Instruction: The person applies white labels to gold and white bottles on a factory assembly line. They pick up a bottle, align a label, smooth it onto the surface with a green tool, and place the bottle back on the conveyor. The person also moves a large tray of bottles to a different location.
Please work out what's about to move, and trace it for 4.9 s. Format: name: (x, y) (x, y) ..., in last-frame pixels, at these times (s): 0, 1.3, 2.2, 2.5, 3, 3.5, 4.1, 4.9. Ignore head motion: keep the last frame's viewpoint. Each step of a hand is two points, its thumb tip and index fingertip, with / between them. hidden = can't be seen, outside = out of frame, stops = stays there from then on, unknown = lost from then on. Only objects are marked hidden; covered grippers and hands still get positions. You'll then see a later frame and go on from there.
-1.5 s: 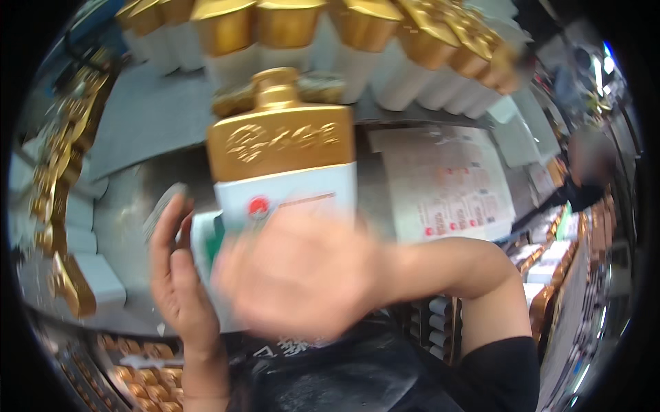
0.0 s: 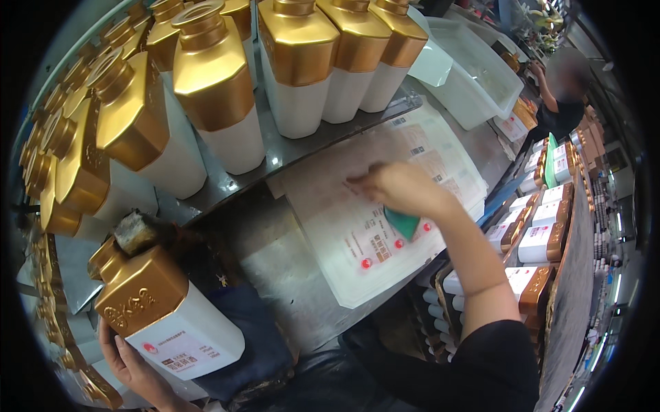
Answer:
gold and white bottle: (170, 317) (157, 318) (157, 318) (147, 320) (159, 317) stops
green squeegee: (402, 222) (325, 355) (192, 318) (188, 314) (190, 310) (199, 293) (181, 286) (178, 287)
small neck label: hidden (298, 383) (123, 267) (121, 266) (128, 264) stops
left hand: (114, 336)/(104, 313) (219, 382)/(268, 360) (111, 278)/(106, 278) (106, 273)/(100, 239) (121, 270)/(114, 246) (119, 275)/(112, 242) (121, 268)/(113, 241) (124, 272)/(116, 239)
right hand: (369, 184)/(348, 174) (285, 379)/(283, 368) (133, 263)/(147, 253) (133, 257)/(147, 250) (133, 257)/(147, 247) (146, 235)/(136, 217) (138, 263)/(125, 230) (134, 263)/(126, 229)

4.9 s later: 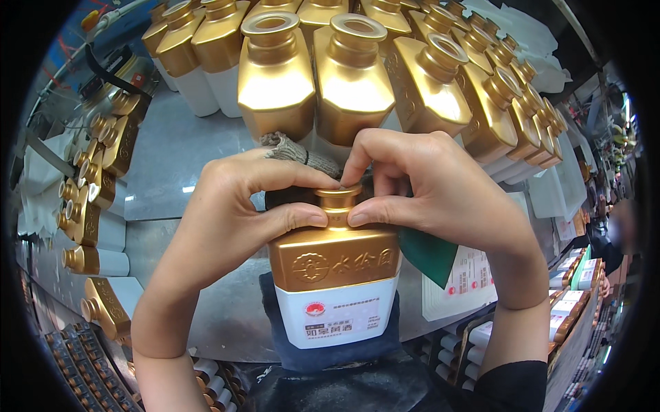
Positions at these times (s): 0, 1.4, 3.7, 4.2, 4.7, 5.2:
gold and white bottle: (337, 278) (339, 275) (604, 293) hidden hidden hidden
gold and white bottle: (113, 307) (113, 307) (113, 307) (113, 307) (119, 301) (137, 307)
green squeegee: (429, 257) (471, 301) (611, 286) hidden hidden hidden
left hand: (320, 221)/(322, 183) (352, 266)/(340, 224) unknown
right hand: (358, 219)/(364, 183) (451, 254)/(445, 235) (620, 277)/(620, 286) (590, 349)/(587, 343) outside outside

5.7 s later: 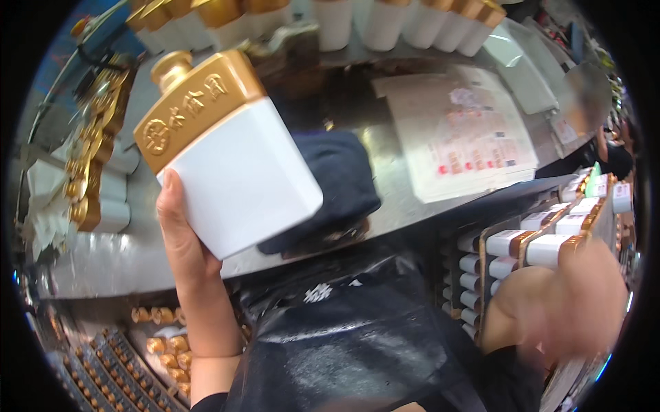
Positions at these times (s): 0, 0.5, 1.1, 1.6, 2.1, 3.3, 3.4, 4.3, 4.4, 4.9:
gold and white bottle: (229, 160) (270, 152) (267, 151) (290, 135) (291, 115) (274, 109) stops
green squeegee: hidden (488, 186) (503, 130) (519, 124) (526, 121) (375, 175) (384, 184) (383, 196) (384, 194) (388, 185)
text label with barcode: hidden (482, 81) (496, 98) (517, 108) (532, 87) (288, 150) stops
left hand: (164, 173)/(194, 150) (203, 163)/(218, 156) (185, 139)/(189, 135) (201, 164)/(210, 149) (301, 201)/(224, 126) (264, 121)/(210, 90) (274, 142)/(215, 96) (294, 174)/(222, 106) (295, 174)/(222, 105) (289, 173)/(223, 106)
right hand: (509, 280)/(491, 227) (487, 147)/(482, 134) (508, 108)/(503, 97) (518, 104)/(522, 106) (530, 87)/(534, 89) (318, 122)/(346, 68) (325, 139)/(348, 71) (333, 161)/(344, 74) (333, 159)/(344, 72) (328, 143)/(343, 74)

